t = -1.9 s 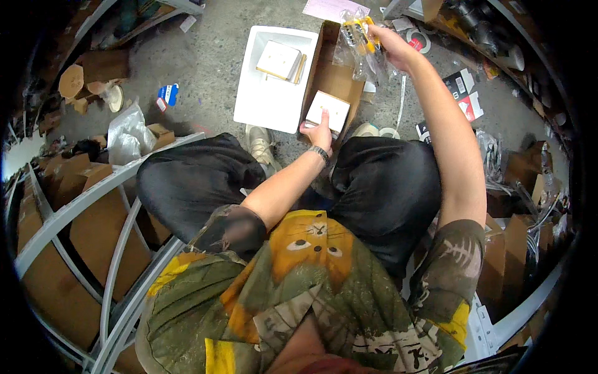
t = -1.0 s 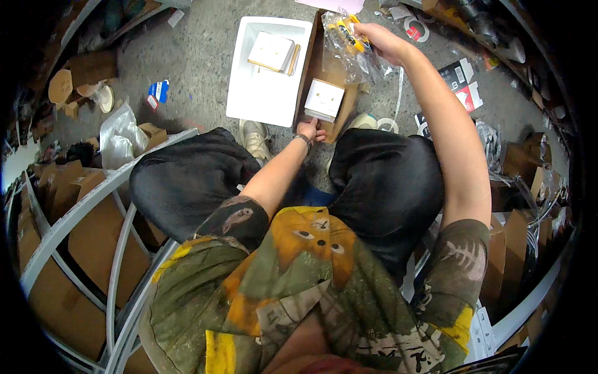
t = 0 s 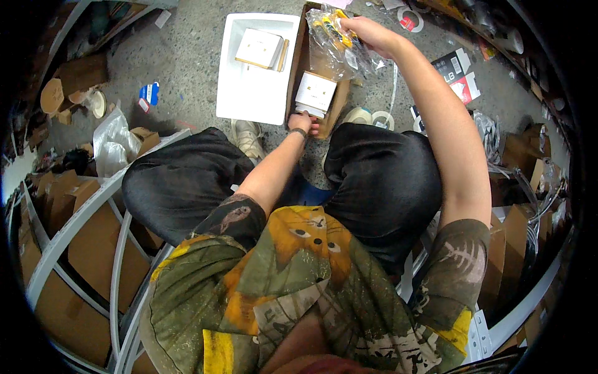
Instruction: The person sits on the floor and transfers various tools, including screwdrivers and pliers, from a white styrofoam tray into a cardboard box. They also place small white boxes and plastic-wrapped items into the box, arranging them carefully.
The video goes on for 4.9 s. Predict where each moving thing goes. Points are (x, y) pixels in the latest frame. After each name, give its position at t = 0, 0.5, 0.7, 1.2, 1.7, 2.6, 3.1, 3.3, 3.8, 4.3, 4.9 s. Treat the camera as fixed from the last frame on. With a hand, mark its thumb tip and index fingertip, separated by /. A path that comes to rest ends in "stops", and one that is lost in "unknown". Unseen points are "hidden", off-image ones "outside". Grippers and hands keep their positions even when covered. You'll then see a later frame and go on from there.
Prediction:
bunch of yellow-handled pliers in plastic bags: (336, 41) (339, 37) (324, 30) (257, 45) (266, 42) (266, 50) stops
small white box with gold trim: (316, 92) (318, 90) (317, 92) (317, 92) (317, 92) (317, 92) (316, 91) (316, 87) (318, 76) (319, 68) (326, 48)
small white box with gold trim: (311, 110) (311, 110) (311, 110) (311, 110) (311, 110) hidden hidden hidden (319, 91) (316, 84) (326, 79)
left hand: (307, 110)/(312, 117) (317, 103)/(321, 111) (313, 51)/(298, 49) (255, 43)/(242, 37) (264, 46)/(234, 33) (319, 115)/(317, 109) (318, 93)/(314, 100) (314, 84)/(314, 94) (308, 76)/(314, 84) (314, 85)/(294, 83) (319, 82)/(321, 85)
right hand: (341, 26)/(342, 36) (346, 24)/(347, 32) (335, 15)/(334, 23) (316, 38)/(315, 29) (331, 44)/(325, 36) (347, 55)/(334, 41) (332, 75)/(323, 59) (337, 73)/(337, 66) (341, 82)/(342, 77) (341, 81)/(335, 74) (339, 72)/(338, 67)

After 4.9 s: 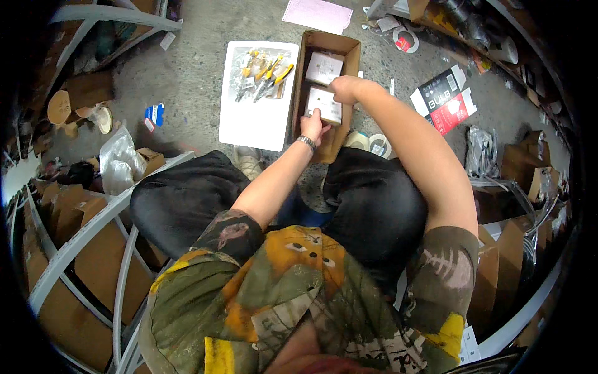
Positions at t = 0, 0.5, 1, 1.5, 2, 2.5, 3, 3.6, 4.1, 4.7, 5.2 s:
small white box with gold trim: (323, 69) (323, 69) (323, 69) (323, 69) (323, 69) (323, 69) (323, 69) (323, 69) (323, 69) (325, 71) (322, 100)
small white box with gold trim: (323, 106) (319, 87) (287, 57) (290, 48) (279, 47) (286, 49) (262, 25) (304, 47) (247, 25) (351, 36) (342, 45)
left hand: (318, 108)/(320, 110) (299, 80)/(291, 77) (258, 53)/(238, 17) (253, 40)/(237, 3) (261, 34)/(237, 5) (284, 26)/(255, 33) (271, 48)/(253, 18) (306, 85)/(248, 24) (294, 55)/(194, 18) (320, 97)/(321, 74) (332, 60)/(335, 47)
right hand: (336, 98)/(336, 93) (307, 51)/(307, 63) (301, 3)/(287, 21) (309, 2)/(291, 21) outside/(284, 14) (308, 16)/(300, 25) outside/(288, 7) (317, 4)/(310, 12) outside/(298, 1) (356, 26)/(352, 23) (341, 40)/(341, 21)

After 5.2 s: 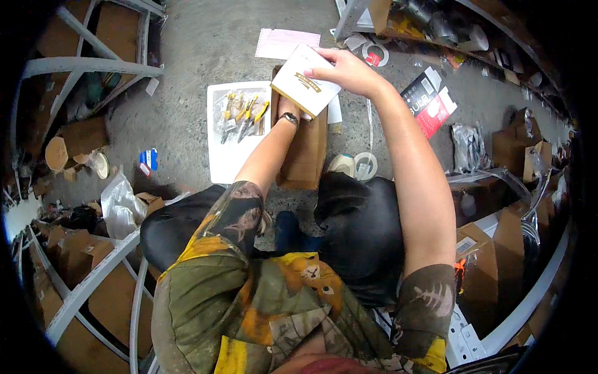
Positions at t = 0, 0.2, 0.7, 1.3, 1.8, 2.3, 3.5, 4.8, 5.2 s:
small white box with gold trim: (303, 132) (304, 142) (305, 164) (307, 161) (296, 148) (303, 156) (311, 172) (307, 186) hidden
small white box with gold trim: (306, 80) (309, 77) (308, 82) (308, 85) (308, 78) (307, 87) (304, 89) (310, 168) (310, 172)
left hand: (308, 89)/(310, 75) (315, 91)/(316, 76) (302, 164)/(293, 157) (303, 164)/(307, 148) (288, 155)/(271, 142) (296, 166)/(288, 156) (311, 169)/(308, 165) (307, 160)/(303, 152) (301, 163)/(299, 153)
right hand: (307, 74)/(306, 54) (309, 71)/(310, 53) (308, 75)/(310, 53) (303, 77)/(305, 57) (309, 65)/(311, 46) (311, 72)/(309, 51) (307, 79)/(304, 58) (301, 99)/(306, 91) (306, 102)/(308, 90)

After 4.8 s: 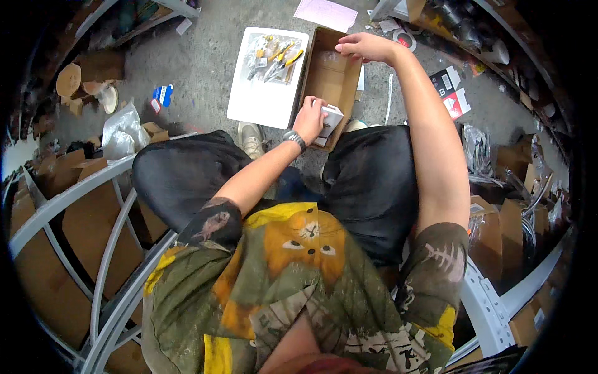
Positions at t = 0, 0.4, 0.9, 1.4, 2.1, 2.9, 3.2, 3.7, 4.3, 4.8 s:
bunch of yellow-handled pliers in plastic bags: (274, 59) (274, 59) (274, 59) (274, 59) (276, 55) (266, 56) (273, 58) (268, 56) (322, 52) (331, 60)
small white box with gold trim: (329, 120) (323, 131) (320, 135) (320, 122) (317, 112) stops
open brown cardboard box: (331, 86) (328, 87) (327, 87) (337, 73) stops
left hand: (325, 114)/(323, 106) (316, 122)/(315, 113) (318, 142)/(324, 121) (325, 103)/(325, 97) (280, 76)/(272, 69) (260, 68)/(237, 62) (267, 69)/(250, 74) (258, 66)/(249, 76) (315, 81)/(313, 80) (331, 84)/(327, 79)
right hand: (336, 48)/(339, 47) (339, 53)/(341, 47) (355, 66)/(344, 56) (371, 53)/(372, 39) (329, 54)/(324, 47) (340, 30)/(339, 34) (341, 35)/(343, 42) (343, 46)/(343, 50) (322, 38)/(323, 28) (327, 53)/(326, 50)

